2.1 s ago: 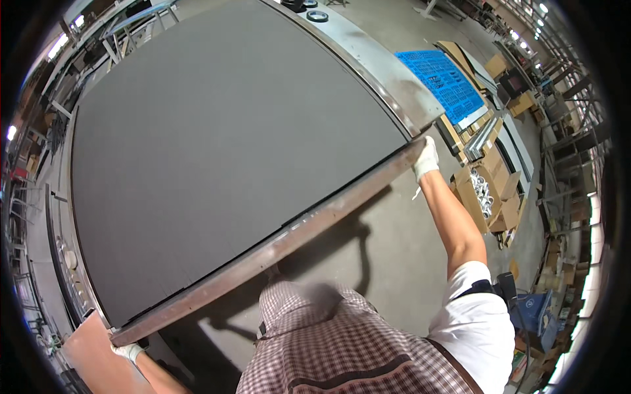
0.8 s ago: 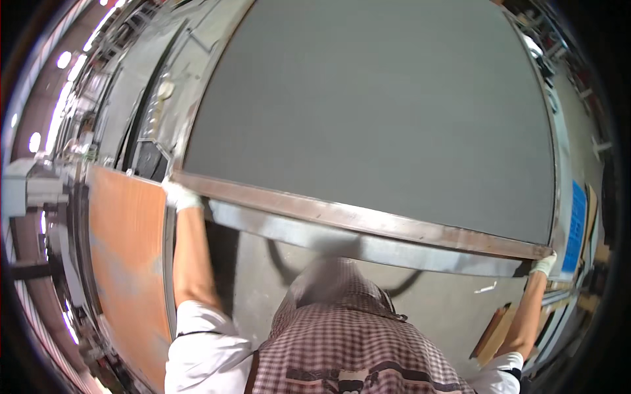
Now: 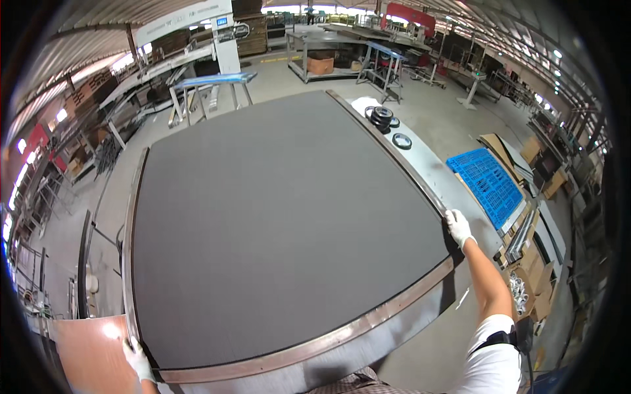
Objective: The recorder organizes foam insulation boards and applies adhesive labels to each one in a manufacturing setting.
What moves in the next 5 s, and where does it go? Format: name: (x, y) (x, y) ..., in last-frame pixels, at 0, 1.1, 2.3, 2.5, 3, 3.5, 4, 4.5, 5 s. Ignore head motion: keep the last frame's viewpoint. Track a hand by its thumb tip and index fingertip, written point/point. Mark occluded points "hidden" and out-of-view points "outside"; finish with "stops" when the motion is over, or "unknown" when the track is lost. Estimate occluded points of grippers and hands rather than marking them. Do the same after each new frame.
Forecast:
long rusty metal bar: (320, 345) (320, 345) (330, 347) (332, 347) (357, 350) (443, 278) (438, 246) (416, 213) (429, 223)
large stack of gray foam boards: (281, 222) (272, 244) (273, 210) stops
shiny steel guide bar: (402, 162) (401, 169) (417, 187) stops
steel guide bar: (128, 251) (130, 278) (158, 295) (158, 295) (158, 295) hidden hidden hidden hidden
left hand: (135, 339)/(129, 339) (130, 340)/(132, 337) (135, 381)/(136, 374) (141, 369)/(145, 362) outside/(202, 387) (420, 368)/(413, 341) (438, 274)/(441, 251) (421, 219)/(412, 201) (411, 192)/(402, 191)
right hand: (450, 218)/(454, 218) (449, 227)/(457, 216) (467, 243)/(463, 251) (480, 238)/(475, 245) (473, 248)/(481, 247) (440, 290)/(450, 277) (471, 345)/(466, 339) (512, 305)/(510, 307) (488, 215)/(488, 217)

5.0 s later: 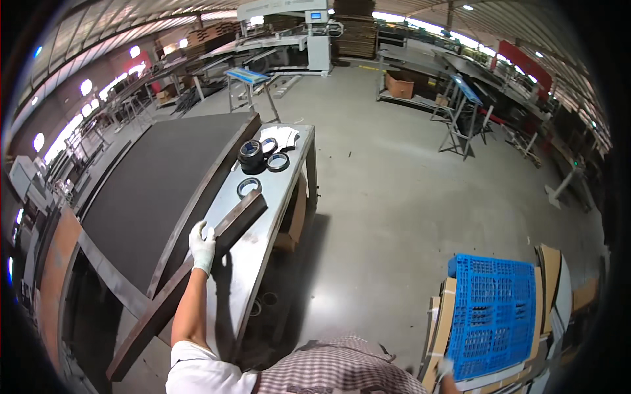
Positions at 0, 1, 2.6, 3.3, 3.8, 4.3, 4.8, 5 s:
stack of red-printed white labels: (276, 136) (249, 151) (259, 101) (240, 111) (233, 107) (226, 112) (222, 107) (216, 111)
red-printed white label: hidden hidden hidden (203, 119) (214, 129) stops
left hand: (199, 234)/(190, 226) (256, 162)/(246, 160) (261, 96)/(253, 106) (244, 111)/(239, 119) (233, 111)/(237, 111) (223, 111)/(228, 114) (214, 109)/(215, 114) (209, 112)/(213, 115)
right hand: (426, 350)/(426, 352) (408, 204)/(412, 204) (255, 101)/(243, 108) (201, 110)/(194, 119) (223, 106)/(222, 115) (189, 128)/(181, 137) (180, 119)/(177, 124) (173, 127)/(166, 133)

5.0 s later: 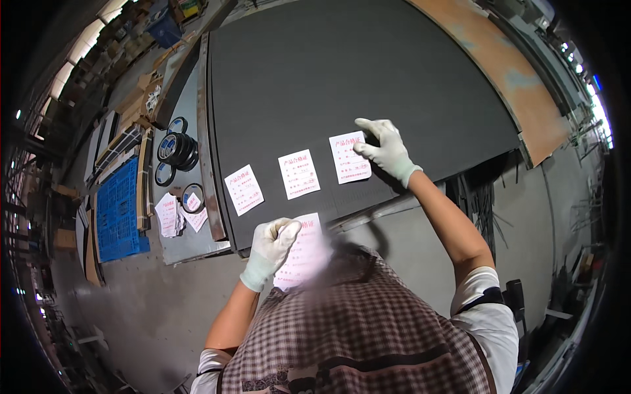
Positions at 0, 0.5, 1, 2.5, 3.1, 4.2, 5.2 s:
stack of red-printed white labels: (301, 251) (332, 215) (351, 210) (406, 191) (444, 186) (470, 181) (493, 206)
red-printed white label: hidden hidden hidden (404, 165) (436, 135) stops
left hand: (297, 226)/(299, 236) (335, 214)/(340, 209) (355, 207)/(360, 202) (392, 193)/(391, 191) (434, 188)/(429, 188) (468, 177)/(463, 176) (486, 195)/(466, 186)
right hand: (356, 148)/(355, 129) (347, 193)/(346, 185) (372, 181)/(364, 170) (415, 153)/(398, 134) (441, 163)/(428, 152) (476, 171)/(471, 171) (490, 196)/(478, 179)

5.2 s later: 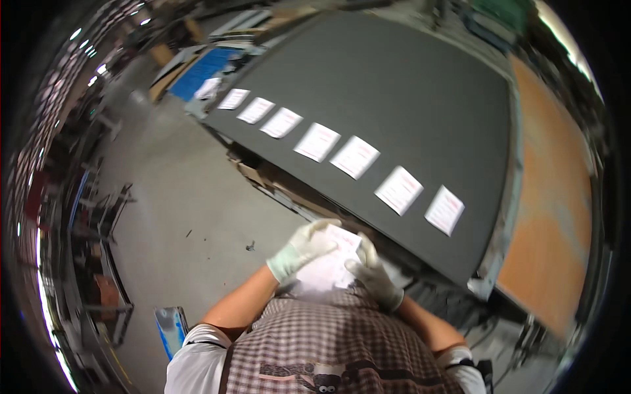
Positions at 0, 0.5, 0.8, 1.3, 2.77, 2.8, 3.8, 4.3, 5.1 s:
stack of red-printed white labels: (327, 258) (217, 208) (180, 136) (211, 86) (203, 90) stops
black tape roll: (220, 90) (220, 90) (220, 90) (220, 90) (226, 78) (221, 80) (168, 107) (145, 186) (133, 276)
left hand: (339, 247)/(339, 226) (215, 207)/(218, 199) (178, 136)/(179, 131) (217, 83)/(215, 74) (231, 70)/(236, 74) (229, 72)/(233, 76) (178, 110)/(186, 111) (145, 192)/(146, 177) (140, 258)/(144, 258)
right hand: (351, 263)/(357, 235) (240, 210)/(250, 188) (244, 176)/(245, 165) (273, 139)/(275, 131) (514, 237)/(524, 243) (517, 237)/(528, 243) (174, 141)/(175, 121) (149, 196)/(150, 189) (138, 266)/(143, 267)

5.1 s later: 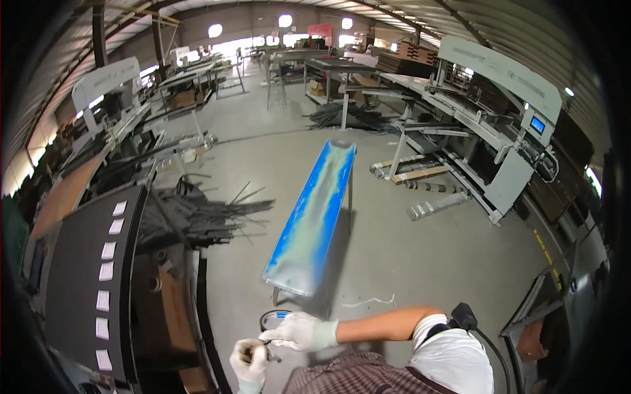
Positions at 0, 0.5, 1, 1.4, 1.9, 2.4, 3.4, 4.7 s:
red-printed white label: (104, 361) (104, 361) (104, 361) (104, 361) (104, 361) (104, 361) (109, 365) (116, 374)
black tape roll: (276, 323) (290, 265) (252, 295) (215, 334) (212, 332) (144, 355) (144, 357) (137, 370)
worn blue bench: (315, 212) (313, 220) (277, 315) (232, 363) (218, 365) (207, 368) stops
left hand: (256, 342)/(256, 343) (294, 306)/(295, 304) (209, 377)/(217, 381) (173, 383)/(178, 386) (166, 378)/(171, 381) (131, 383)/(138, 387) (133, 380)/(140, 385) (140, 392)/(137, 385)
right hand: (277, 341)/(260, 331) (287, 274)/(278, 273) (242, 302)/(251, 295) (217, 350)/(217, 340) (210, 346)/(211, 337) (132, 352)/(137, 344) (130, 358)/(142, 354) (134, 366)/(122, 364)

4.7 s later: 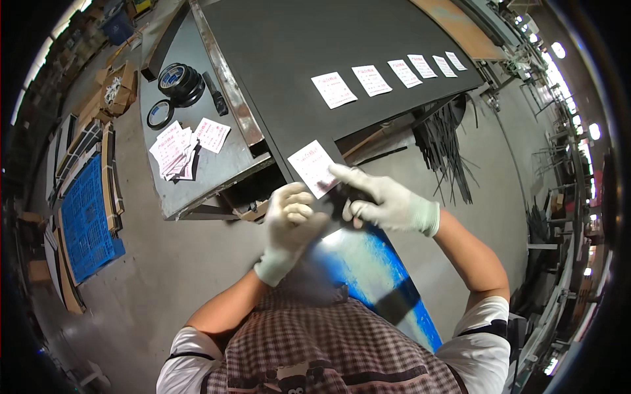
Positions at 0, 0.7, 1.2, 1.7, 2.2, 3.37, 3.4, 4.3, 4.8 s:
red-printed white label: (315, 167) (329, 177) (317, 162) (315, 165) (368, 260) (373, 274) (373, 274) (388, 275) (413, 339)
black tape roll: (350, 207) (295, 199) (265, 195) (371, 156) (378, 177) (283, 204) (276, 199) (374, 167) (365, 179)
bundle of gray foam strips: (274, 108) (294, 130) (297, 128) (296, 134) (319, 175) (314, 164) (317, 162) (320, 162) (326, 187)
left hand: (303, 209)/(304, 192) (309, 204)/(316, 202) (288, 196)/(294, 193) (338, 192)/(317, 157) (312, 213)/(308, 211) (291, 214)/(301, 214) (286, 211)/(295, 211) (322, 188)/(316, 170) (309, 202)/(290, 192)
right hand: (361, 207)/(336, 168) (341, 186)/(331, 181) (307, 205)/(312, 185) (358, 161)/(358, 161) (380, 193)/(378, 194) (306, 202)/(308, 188) (307, 201)/(308, 186) (364, 164)/(366, 164) (355, 184)/(364, 182)

